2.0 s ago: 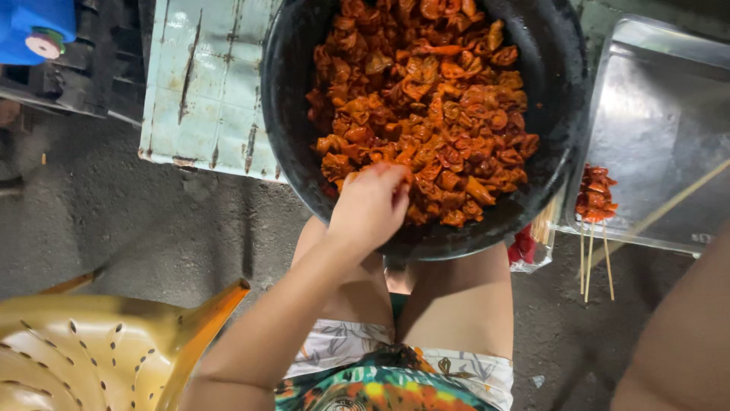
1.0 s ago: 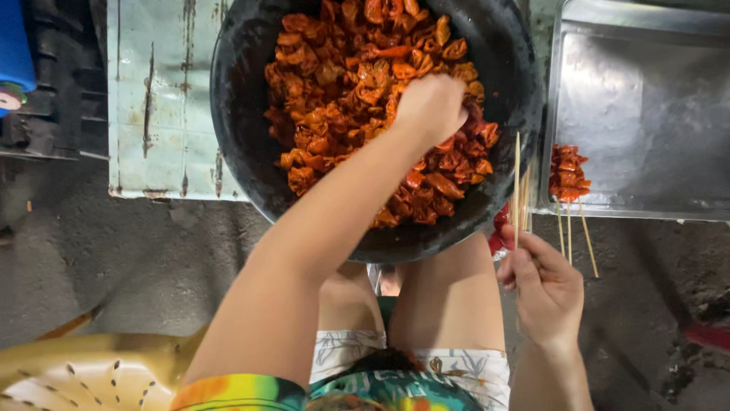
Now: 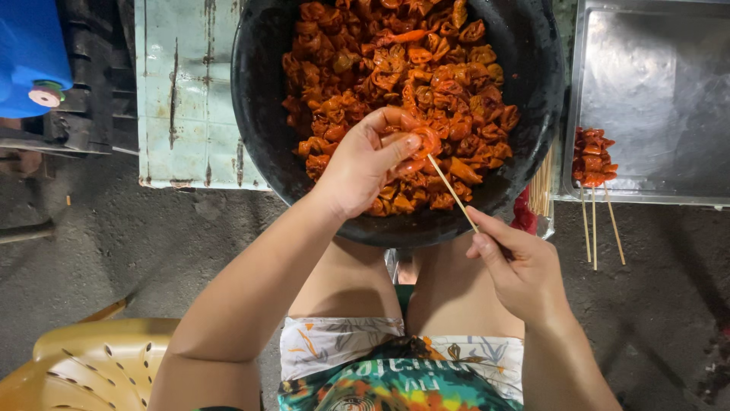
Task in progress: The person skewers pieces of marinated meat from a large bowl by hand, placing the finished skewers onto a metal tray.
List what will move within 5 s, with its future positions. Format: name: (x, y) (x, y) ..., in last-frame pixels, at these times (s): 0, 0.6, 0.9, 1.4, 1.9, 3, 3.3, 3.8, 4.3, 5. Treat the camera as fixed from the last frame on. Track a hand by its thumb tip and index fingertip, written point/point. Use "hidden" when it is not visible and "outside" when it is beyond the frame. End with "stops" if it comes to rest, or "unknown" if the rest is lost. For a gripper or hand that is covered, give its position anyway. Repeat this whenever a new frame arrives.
bamboo skewer: (459, 203) (394, 191) (395, 180) (452, 162) (466, 154) (440, 175) (438, 177) (449, 151) (453, 156) (434, 176)
coiled marinated meat piece: (422, 144) (369, 163) (391, 177) (454, 166) (466, 156) (442, 175) (433, 168) (451, 155) (454, 159) (433, 175)
left hand: (412, 138)/(410, 125) (363, 150)/(364, 145) (393, 177)/(395, 164) (365, 117)/(367, 115) (389, 122)/(386, 107) (398, 117)/(404, 110) (400, 121)/(409, 106) (365, 104)/(372, 87) (361, 127)/(363, 124) (379, 98)/(383, 97)
right hand: (478, 240)/(473, 211) (423, 227)/(414, 203) (428, 227)/(420, 203) (473, 221)/(472, 197) (484, 212)/(483, 186) (473, 220)/(466, 198) (460, 215)/(454, 190) (470, 203)/(468, 181) (475, 211)/(473, 189) (462, 222)/(456, 199)

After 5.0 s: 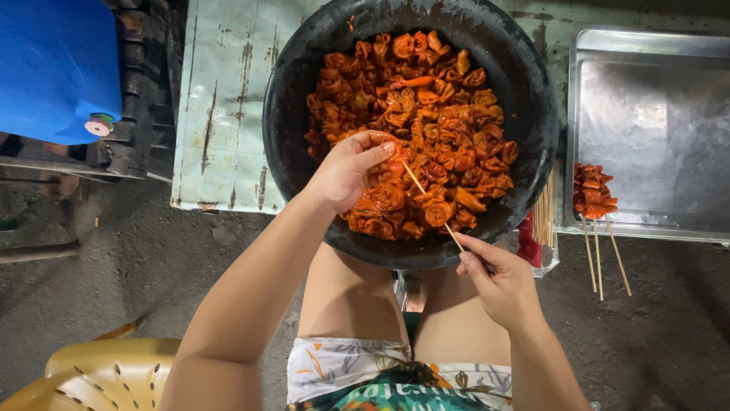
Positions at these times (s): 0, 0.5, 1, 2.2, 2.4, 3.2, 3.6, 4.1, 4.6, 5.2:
bamboo skewer: (438, 213) (436, 215) (436, 213) (485, 182) (492, 184) (443, 213) (441, 219) (438, 216) (434, 214) (421, 204)
coiled marinated meat piece: (437, 212) (435, 213) (432, 204) (485, 186) (492, 188) (443, 213) (441, 219) (438, 216) (433, 212) (419, 202)
marinated meat piece: (391, 159) (399, 163) (408, 170) hidden hidden hidden hidden hidden hidden hidden
marinated meat piece: hidden hidden hidden hidden hidden (388, 155) (396, 165) (406, 170) (415, 181) (396, 165)
left hand: (388, 143)/(391, 143) (404, 164)/(408, 157) (399, 176)/(400, 141) (439, 173)/(451, 158) (401, 162)/(402, 159) (386, 149)/(387, 140) (401, 164)/(402, 154) (394, 159)/(399, 152) (407, 175)/(418, 168) (408, 181)/(407, 162)
right hand: (464, 257)/(459, 236) (462, 256)/(457, 232) (457, 249)/(453, 227) (500, 238)/(500, 217) (505, 240)/(505, 219) (472, 258)/(466, 237) (470, 259)/(464, 241) (467, 258)/(461, 238) (458, 259)/(453, 241) (441, 243)/(437, 225)

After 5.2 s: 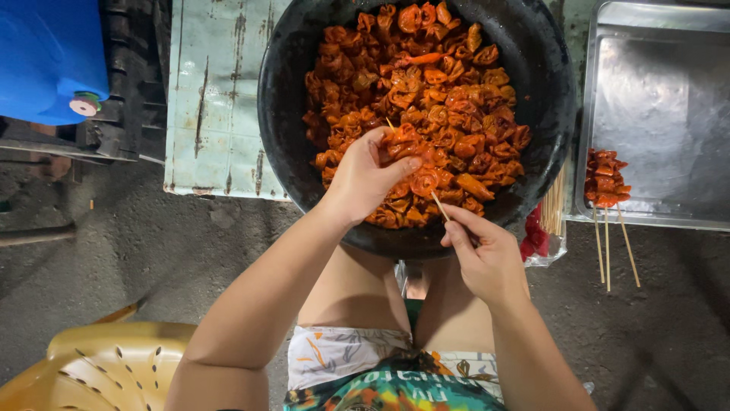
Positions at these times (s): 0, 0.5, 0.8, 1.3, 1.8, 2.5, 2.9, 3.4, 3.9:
bamboo skewer: (429, 185) (472, 170) (477, 171) (460, 194) (454, 197) (447, 195) (447, 193) (445, 195) (504, 183)
coiled marinated meat piece: (427, 183) (470, 166) (476, 170) (459, 193) (453, 196) (446, 192) (447, 192) (446, 194) (504, 179)
marinated meat piece: hidden hidden hidden (405, 129) (417, 141) (420, 147) (421, 142) (420, 143) (480, 121)
left hand: (417, 161)/(416, 141) (417, 167)/(423, 158) (438, 186)/(448, 179) (394, 123)/(401, 117) (412, 140)/(418, 123) (431, 161)/(432, 146) (438, 176)/(441, 154) (438, 174)/(438, 155) (393, 187)/(393, 165)
right hand: (449, 226)/(445, 208) (488, 216)/(487, 196) (493, 223)/(493, 203) (486, 237)/(483, 218) (480, 241)/(476, 221) (472, 238)/(467, 220) (467, 234)/(463, 216) (463, 233)/(460, 215) (520, 229)/(527, 209)

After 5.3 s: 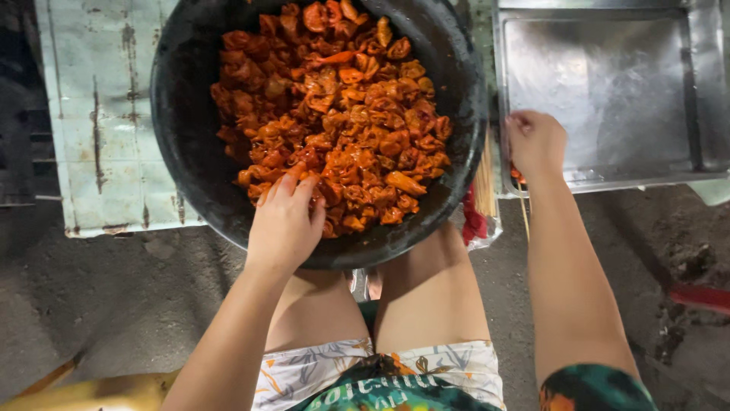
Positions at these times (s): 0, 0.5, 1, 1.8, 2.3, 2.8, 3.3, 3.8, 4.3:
bamboo skewer: hidden hidden (571, 89) (412, 200) (381, 209) (381, 213) (379, 216) (364, 198) (395, 180)
marinated meat piece: hidden hidden hidden hidden (328, 158) (324, 169) (331, 171) (354, 197) (393, 180)
left hand: (322, 197)/(314, 171) (322, 197)/(314, 172) (307, 191)/(306, 167) (318, 155)/(320, 143) (322, 168)/(334, 153) (308, 158)/(314, 151) (329, 168)/(336, 158) (352, 216)/(355, 170) (290, 153)/(296, 146)
right hand: (511, 123)/(515, 116) (507, 62)/(510, 64) (607, 44)/(600, 38) (437, 244)/(424, 227) (411, 244)/(399, 222) (415, 248)/(404, 225) (409, 247)/(399, 225) (389, 235)/(381, 215) (418, 225)/(413, 202)

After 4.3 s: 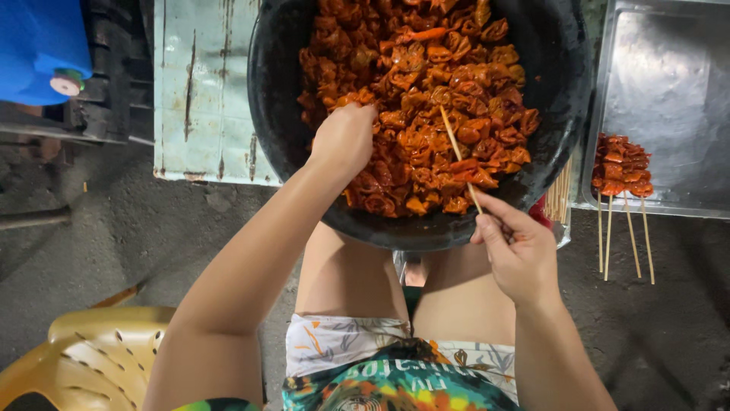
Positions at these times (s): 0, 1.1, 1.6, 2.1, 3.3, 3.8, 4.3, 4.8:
bamboo skewer: (464, 171) (439, 196) (438, 196) (439, 200) (453, 171) (452, 173) (445, 179) (435, 189)
marinated meat piece: (463, 170) (439, 196) (436, 190) (434, 192) (458, 183) (458, 188) (453, 195) (443, 199)
left hand: (361, 129)/(367, 123) (393, 131)/(396, 122) (409, 148)/(404, 131) (399, 135)/(403, 129) (382, 146)/(390, 125) (382, 138)/(400, 113) (385, 124)/(400, 110) (384, 119)/(397, 117)
right hand: (481, 221)/(480, 197) (465, 239)/(460, 217) (459, 234)/(454, 211) (456, 236)/(453, 213) (474, 225)/(473, 205) (473, 228)/(472, 208) (471, 233)/(468, 214) (464, 236)/(459, 216)

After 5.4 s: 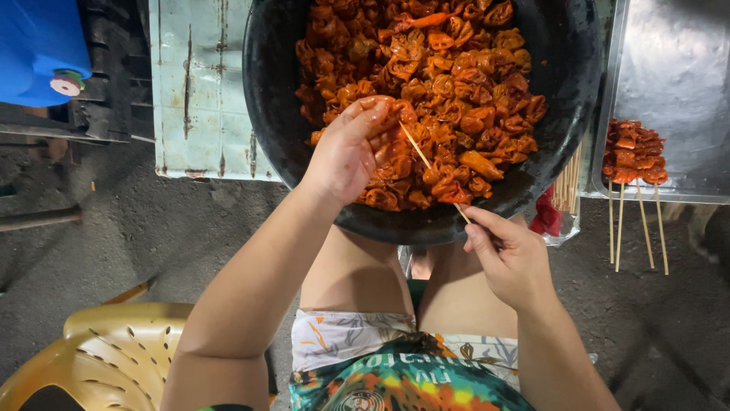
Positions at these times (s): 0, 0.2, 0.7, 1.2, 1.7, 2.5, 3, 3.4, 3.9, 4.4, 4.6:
bamboo skewer: (441, 183) (442, 183) (438, 172) (434, 165) (463, 133) (443, 172) (441, 181) (438, 166) (469, 156) stops
marinated meat piece: (449, 192) (449, 192) (447, 189) (445, 180) (472, 156) (453, 188) (450, 192) (450, 179) (476, 173) stops
marinated meat piece: (396, 113) (398, 118) (429, 158) (419, 148) hidden hidden hidden hidden hidden hidden hidden
marinated meat piece: hidden hidden hidden hidden hidden (385, 108) (396, 122) (422, 134) hidden hidden hidden
left hand: (378, 107)/(387, 102) (384, 113)/(389, 107) (421, 147)/(423, 145) (432, 160)/(433, 141) (377, 115)/(389, 104) (374, 100)/(379, 92) (391, 113)/(394, 106) (410, 131)/(422, 116) (396, 127)/(393, 117) (389, 116)/(388, 96) (384, 125)/(393, 112)
right hand: (471, 230)/(467, 209) (471, 229)/(467, 208) (463, 222)/(459, 204) (462, 217)/(458, 197) (483, 196)/(483, 175) (473, 226)/(469, 206) (472, 227)/(468, 208) (468, 217)/(463, 195) (490, 214)/(489, 192) (495, 216)/(493, 198) (495, 218)/(492, 200)

